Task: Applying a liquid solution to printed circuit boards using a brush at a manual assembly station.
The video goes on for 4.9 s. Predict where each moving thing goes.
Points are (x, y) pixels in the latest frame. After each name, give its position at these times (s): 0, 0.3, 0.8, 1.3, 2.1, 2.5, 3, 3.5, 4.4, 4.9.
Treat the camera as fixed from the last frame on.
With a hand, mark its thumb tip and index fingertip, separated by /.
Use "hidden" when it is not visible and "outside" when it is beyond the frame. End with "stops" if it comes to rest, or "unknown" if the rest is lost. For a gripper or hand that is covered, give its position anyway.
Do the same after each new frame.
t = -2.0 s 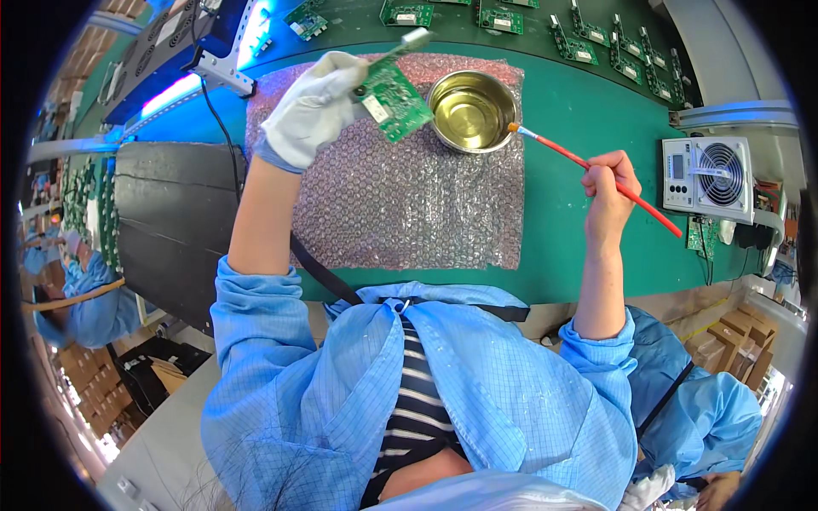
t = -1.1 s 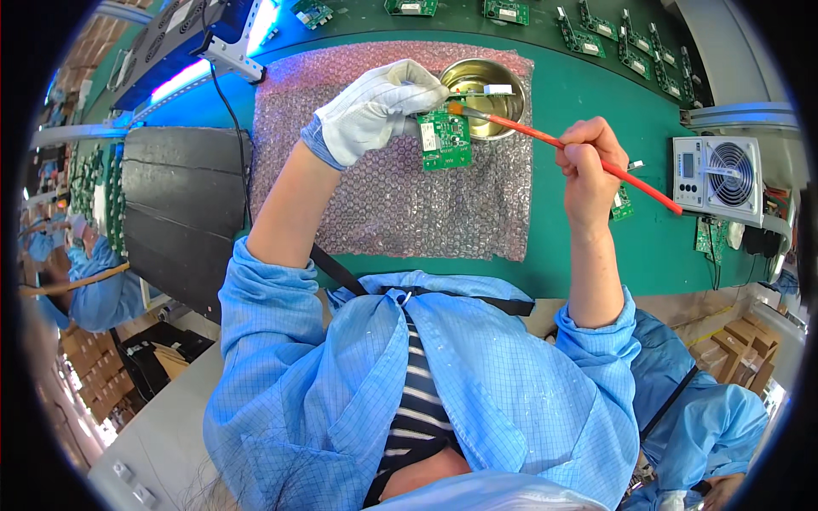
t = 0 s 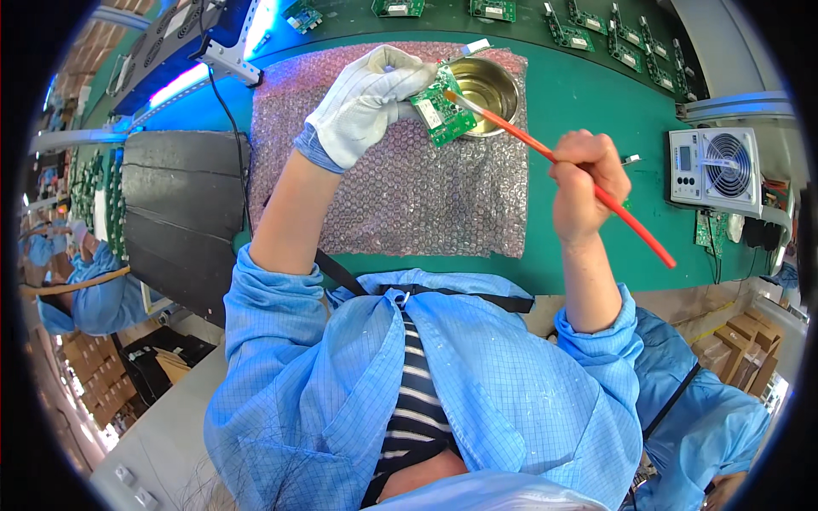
red-handled brush: (562, 164) (556, 181) (557, 183) (576, 164) (551, 179) (555, 163) (561, 161) (554, 142) (555, 133) (562, 140)
green circuit board: (442, 109) (442, 112) (445, 106) (442, 112) (439, 78) (372, 9) hidden hidden hidden hidden
green circuit board: (399, 8) (399, 8) (399, 8) (399, 8) (399, 8) (399, 8) (399, 8) (354, 6) (433, 126) (435, 122)
left hand: (417, 70)/(420, 71) (427, 77)/(424, 77) (418, 74)/(418, 72) (420, 83)/(419, 78) (405, 64)/(403, 60) outside outside (333, 11)/(338, 17) (431, 69)/(427, 85) (424, 68)/(425, 82)
right hand: (567, 166)/(565, 165) (543, 166)/(544, 169) (564, 180)/(566, 183) (578, 166)/(578, 164) (550, 176)/(547, 177) (566, 171)/(565, 170) (571, 167)/(571, 164) (549, 133)/(546, 135) (564, 133)/(561, 133) (566, 138)/(563, 139)

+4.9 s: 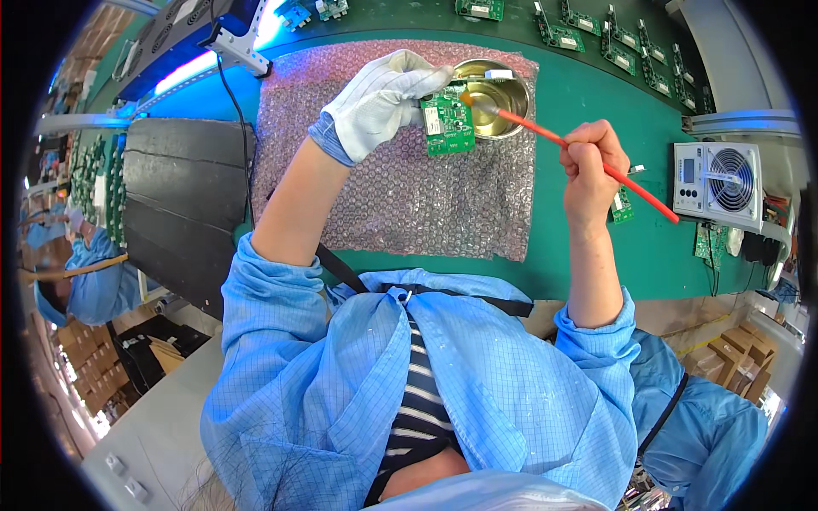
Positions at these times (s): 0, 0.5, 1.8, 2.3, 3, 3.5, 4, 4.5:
red-handled brush: (571, 147) (578, 170) (573, 183) (588, 164) (558, 180) (561, 168) (574, 168) (563, 150)
green circuit board: (447, 123) (447, 115) (460, 104) (458, 111) (454, 81) (409, 20) hidden hidden
left hand: (439, 68)/(438, 81) (435, 74)/(431, 83) (436, 70)/(434, 69) (440, 77)/(438, 75) (418, 59)/(418, 54) (379, 11)/(373, 7) outside outside
right hand: (575, 146)/(573, 146) (576, 167)/(572, 168) (576, 179)/(576, 182) (594, 164)/(591, 163) (567, 175)/(562, 177) (568, 173)/(568, 172) (582, 171)/(584, 171) (562, 143)/(560, 146)

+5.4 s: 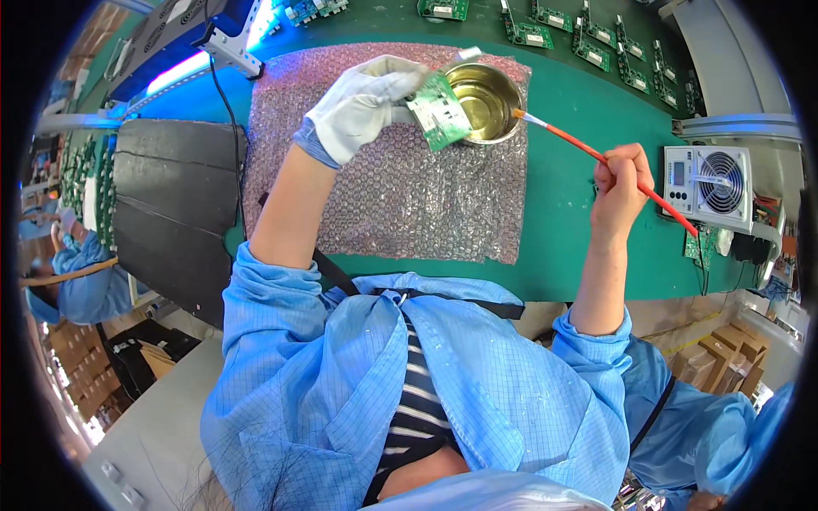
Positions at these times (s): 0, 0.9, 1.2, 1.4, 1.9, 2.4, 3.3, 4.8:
red-handled brush: (607, 162) (573, 151) (575, 161) (576, 169) (571, 167) (556, 178) (570, 171) (561, 170)
green circuit board: (440, 111) (446, 131) (448, 123) (449, 115) (454, 119) (459, 120) (453, 95) hidden
left hand: (410, 74)/(424, 72) (436, 90)/(444, 90) (429, 82)/(441, 81) (425, 77)/(436, 75) (437, 80)/(438, 82) (443, 89)/(441, 85) (418, 75)/(420, 64) outside
right hand: (612, 157)/(608, 161) (580, 144)/(575, 144) (579, 156)/(576, 158) (586, 168)/(583, 170) (579, 167)/(577, 167) (554, 172)/(551, 172) (573, 174)/(570, 175) (570, 173)/(571, 173)

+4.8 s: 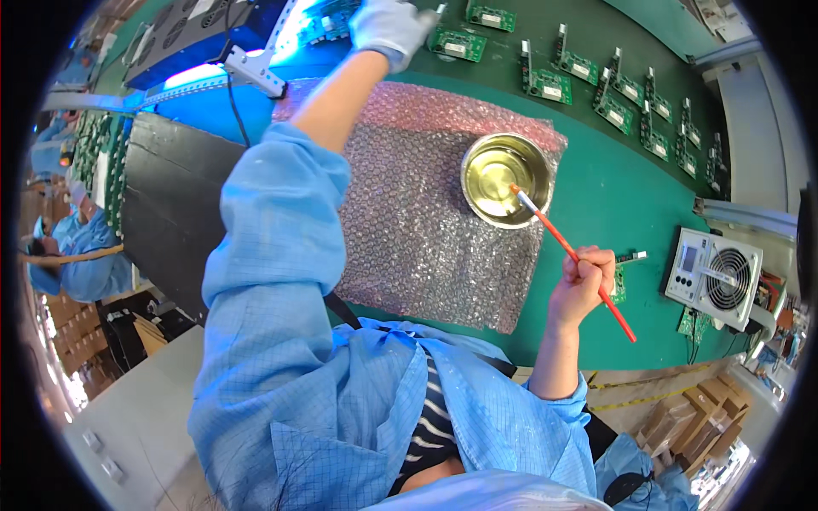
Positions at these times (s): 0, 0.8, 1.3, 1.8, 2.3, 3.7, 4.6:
red-handled brush: (575, 258) (601, 249) (594, 253) (578, 246) (578, 265) (570, 299) (585, 276)
green circuit board: (458, 46) (412, 136) (462, 207) (470, 220) (469, 210) (475, 196) (480, 172)
left hand: (430, 8)/(413, 9) (375, 89)/(383, 95) (463, 157)/(465, 154) (479, 176)/(474, 174) (466, 171)/(469, 165) (465, 163)/(465, 156) (452, 169)/(457, 145)
right hand: (583, 262)/(584, 264) (601, 241)/(595, 245) (604, 255)/(601, 257) (583, 244)/(578, 246) (584, 261)/(580, 263) (567, 292)/(565, 294) (581, 276)/(575, 279)

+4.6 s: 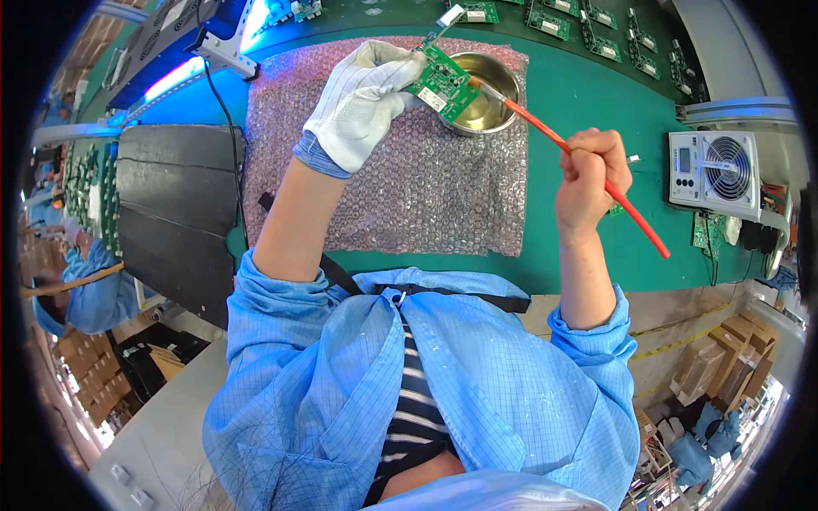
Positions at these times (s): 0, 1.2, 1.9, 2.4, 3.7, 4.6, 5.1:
red-handled brush: (573, 155) (566, 150) (564, 152) (548, 138) (558, 122) (567, 158) (556, 149)
green circuit board: (444, 84) outside outside (334, 0) stops
green circuit board: hidden outside outside (372, 39) (434, 133) (432, 106) (443, 109)
left hand: (414, 82)/(416, 62) outside outside (328, 28)/(340, 29) (423, 82)/(431, 84) (404, 68)/(411, 64) (414, 69)/(420, 68)
right hand: (569, 156)/(563, 160) (575, 155)/(575, 156) (571, 150)/(572, 154) (543, 126)/(539, 130) (567, 118)/(561, 118) (574, 156)/(570, 159) (566, 153)/(561, 154)

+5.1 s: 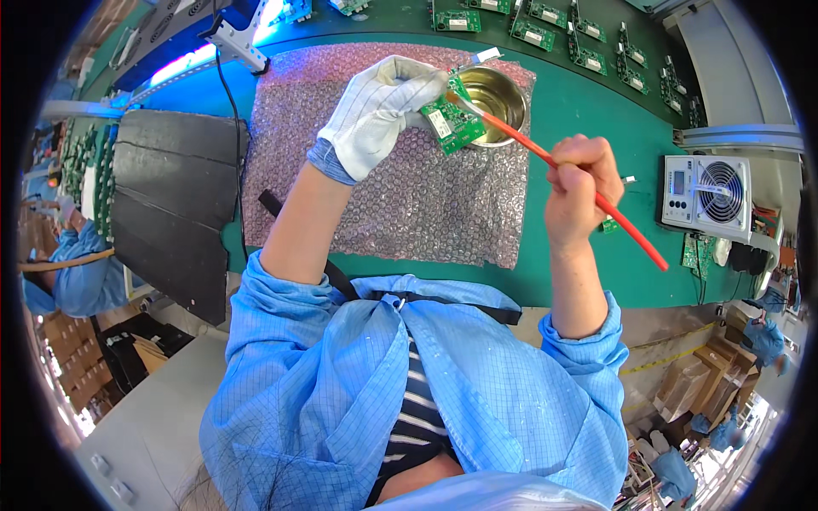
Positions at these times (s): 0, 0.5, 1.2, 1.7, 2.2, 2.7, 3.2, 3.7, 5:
red-handled brush: (560, 167) (543, 177) (570, 179) (560, 185) (548, 187) (565, 182) (558, 186) (562, 199) (604, 161)
green circuit board: (452, 120) (451, 117) (447, 120) (449, 93) (446, 86) (373, 6) hidden hidden hidden
green circuit board: (458, 22) (458, 22) (458, 22) (458, 22) (458, 22) (458, 22) (458, 22) (406, 2) (434, 118)
left hand: (430, 79)/(435, 78) (431, 83)/(436, 83) (423, 86)/(424, 79) (413, 74)/(410, 68) (411, 65)/(411, 62) outside (394, 9)/(384, 2) (358, 20)/(363, 9) (404, 78)/(421, 74)
right hand: (570, 171)/(565, 172) (553, 178)/(552, 182) (577, 175)/(574, 175) (570, 181)/(565, 183) (554, 182)/(549, 185) (571, 185)/(571, 186) (555, 173)/(548, 172) (557, 182)/(552, 181) (608, 158)/(603, 158)

